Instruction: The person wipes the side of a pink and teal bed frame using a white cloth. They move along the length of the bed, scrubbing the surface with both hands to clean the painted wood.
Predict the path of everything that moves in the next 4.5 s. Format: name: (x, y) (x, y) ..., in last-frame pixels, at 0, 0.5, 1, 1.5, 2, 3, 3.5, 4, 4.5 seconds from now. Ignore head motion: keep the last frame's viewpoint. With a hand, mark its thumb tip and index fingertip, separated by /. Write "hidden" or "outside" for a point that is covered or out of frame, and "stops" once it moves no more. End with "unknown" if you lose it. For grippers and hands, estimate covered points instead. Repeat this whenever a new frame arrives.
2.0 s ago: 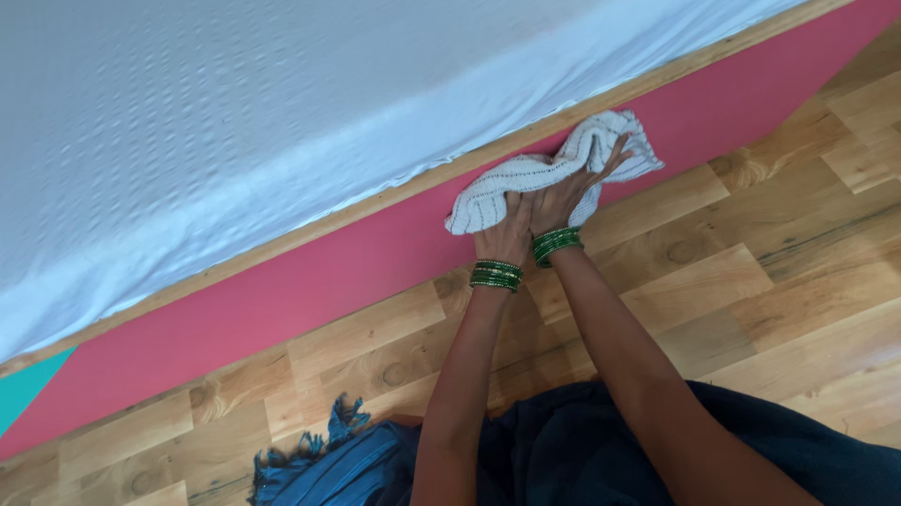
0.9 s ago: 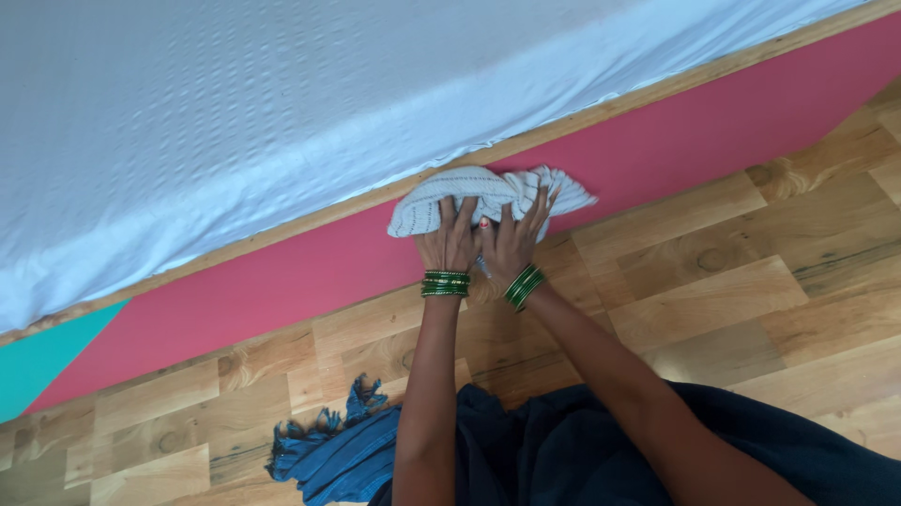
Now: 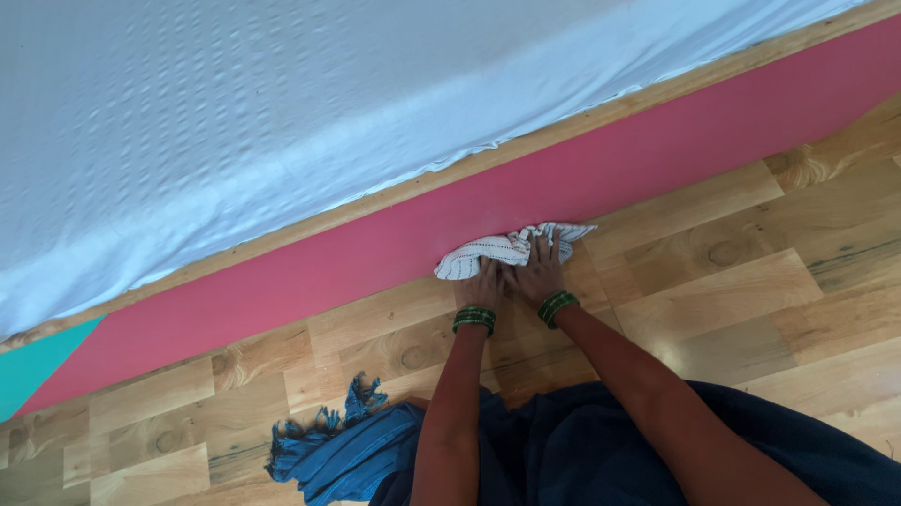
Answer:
white striped cloth: (508, 247) (482, 205) (499, 201) (510, 246) (509, 201) (537, 234) (538, 192) (550, 185) (566, 198)
left hand: (502, 278)/(493, 253) (480, 225)/(463, 203) (487, 214)/(475, 200) (498, 270)/(496, 250) (501, 221)/(500, 204) (524, 257)/(533, 231) (527, 214)/(522, 197) (532, 209)/(533, 194) (550, 228)/(549, 204)
right hand: (504, 266)/(514, 245) (480, 216)/(508, 187) (498, 210)/(533, 173) (508, 264)/(525, 252) (514, 216)/(534, 187) (531, 247)/(567, 221) (543, 209)/(559, 192) (553, 200)/(568, 167) (569, 209)/(591, 189)

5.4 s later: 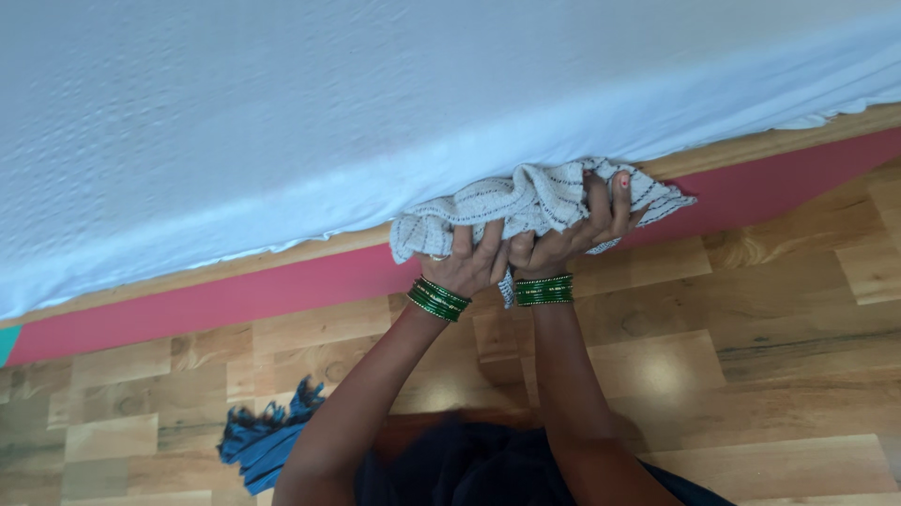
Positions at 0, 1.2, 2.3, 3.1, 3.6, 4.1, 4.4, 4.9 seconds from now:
white striped cloth: (528, 204) (554, 268) (741, 255) (575, 279) (580, 261) (780, 208) (746, 210) (540, 264)
left hand: (507, 236)/(499, 210) (524, 296)/(537, 278) (664, 273)/(685, 249) (518, 299)/(530, 276) (540, 299)/(555, 270) (708, 250)/(757, 218) (681, 265)/(714, 228) (521, 303)/(513, 265)
right hand: (526, 233)/(590, 185) (540, 266)/(597, 249) (705, 246)/(766, 243) (574, 293)/(608, 284) (577, 273)/(628, 252) (782, 217)/(829, 206) (722, 219)/(784, 211) (528, 281)/(554, 271)

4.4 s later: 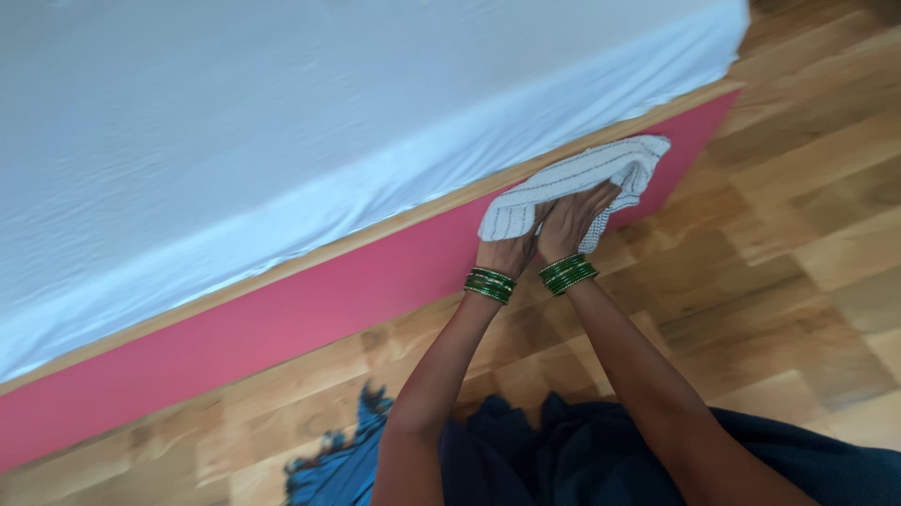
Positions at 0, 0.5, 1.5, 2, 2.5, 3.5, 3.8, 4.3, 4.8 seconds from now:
white striped cloth: (574, 179) (424, 246) (585, 208) (464, 273) (376, 266) (472, 260) (399, 279) (524, 202) (631, 135)
left hand: (537, 229)/(548, 191) (415, 286)/(401, 251) (545, 243)/(554, 217) (439, 301)/(439, 279) (365, 298)/(356, 271) (439, 289)/(450, 268) (390, 311)/(389, 287) (487, 249)/(501, 215) (600, 196)/(626, 155)
right hand: (564, 192)/(606, 180) (414, 262)/(436, 250) (580, 214)/(607, 201) (463, 288)/(473, 280) (373, 282)/(380, 251) (466, 270)/(504, 252) (387, 307)/(395, 269) (508, 214)/(522, 185) (647, 134)/(705, 102)

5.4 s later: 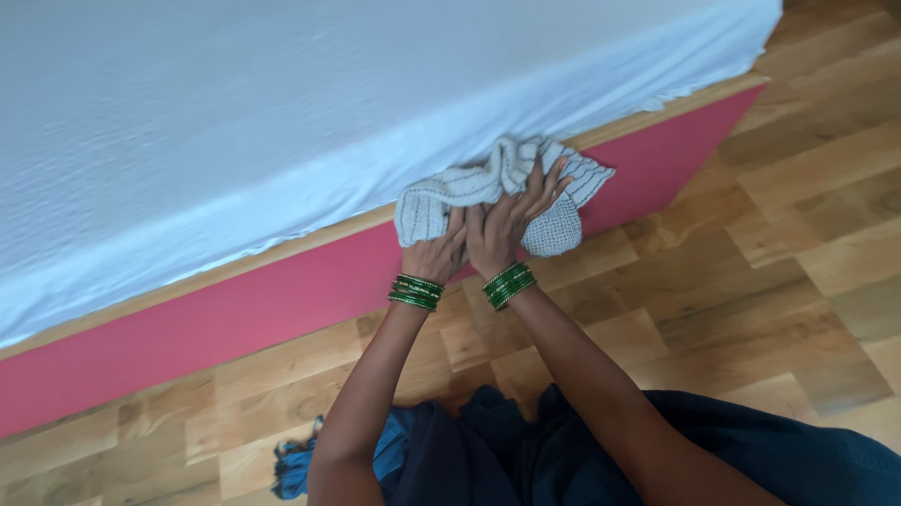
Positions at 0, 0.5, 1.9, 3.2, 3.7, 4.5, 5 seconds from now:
white striped cloth: (496, 183) (487, 194) (580, 216) (616, 163) (602, 207) (414, 276) (527, 188)
left hand: (466, 235)/(470, 197) (490, 245)/(488, 207) (556, 233)/(567, 210) (562, 210)/(580, 176) (560, 246)/(579, 209) (401, 302)/(407, 278) (503, 233)/(503, 199)
right hand: (474, 194)/(503, 176) (484, 208)/(487, 197) (597, 218)/(608, 214) (610, 171)/(658, 148) (610, 209)/(632, 207) (405, 301)/(430, 280) (512, 210)/(542, 188)

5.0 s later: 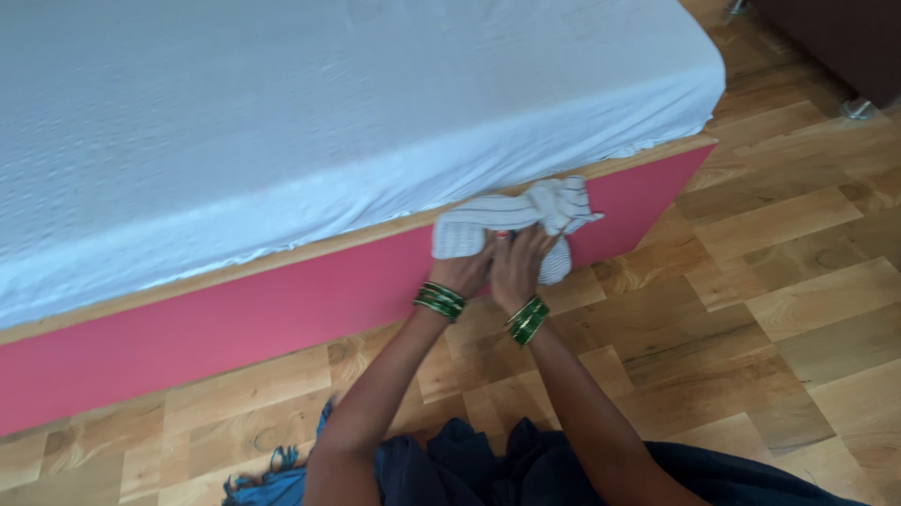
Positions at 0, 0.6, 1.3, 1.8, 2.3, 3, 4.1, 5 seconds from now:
white striped cloth: (517, 212) (582, 233) (438, 264) (545, 229) (565, 251) (430, 289) (540, 254) (439, 240)
left hand: (493, 254)/(494, 222) (545, 262)/(557, 235) (427, 297)/(428, 271) (518, 270)/(523, 233) (528, 275)/(537, 255) (418, 314)/(424, 291) (510, 278)/(536, 258) (423, 281)/(421, 244)
right hand: (503, 231)/(531, 213) (574, 242)/(598, 238) (434, 288)/(448, 274) (535, 238)/(544, 211) (562, 261)/(588, 254) (428, 319)/(449, 295) (526, 271)/(551, 254) (424, 257)/(446, 221)

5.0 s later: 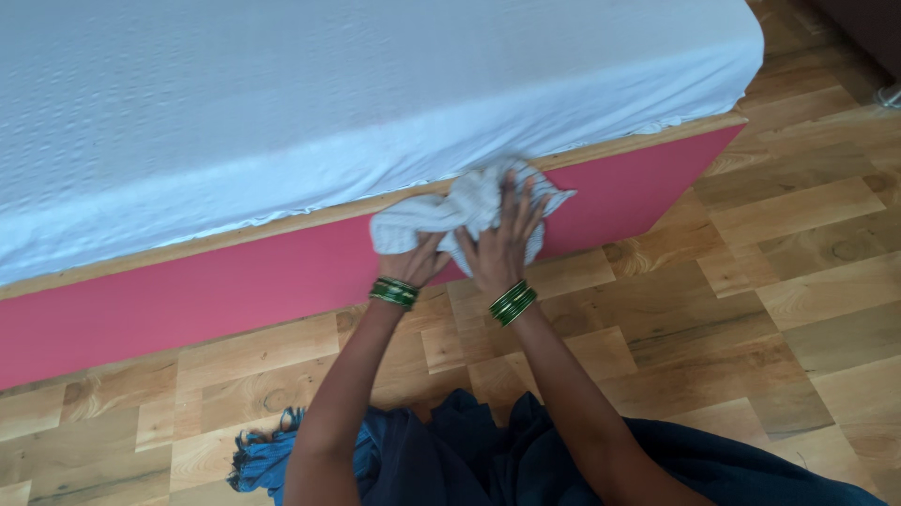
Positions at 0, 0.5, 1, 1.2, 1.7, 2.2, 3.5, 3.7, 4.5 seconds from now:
white striped cloth: (469, 208) (628, 183) (613, 209) (568, 222) (496, 238) (643, 176) (487, 234) (489, 215) (682, 178)
left hand: (451, 250)/(450, 212) (572, 236)/(604, 201) (565, 246)/(606, 214) (528, 252)/(569, 226) (471, 278)/(483, 243) (589, 236)/(624, 196) (456, 279)/(478, 246) (458, 256)/(469, 221) (629, 226)/(655, 195)
right hand: (454, 223)/(478, 187) (588, 208)/(680, 169) (589, 231)/(646, 213) (548, 237)/(598, 228) (481, 260)/(531, 224) (604, 206)/(709, 157) (467, 258)/(533, 211) (475, 236)/(525, 186) (645, 194)/(700, 164)

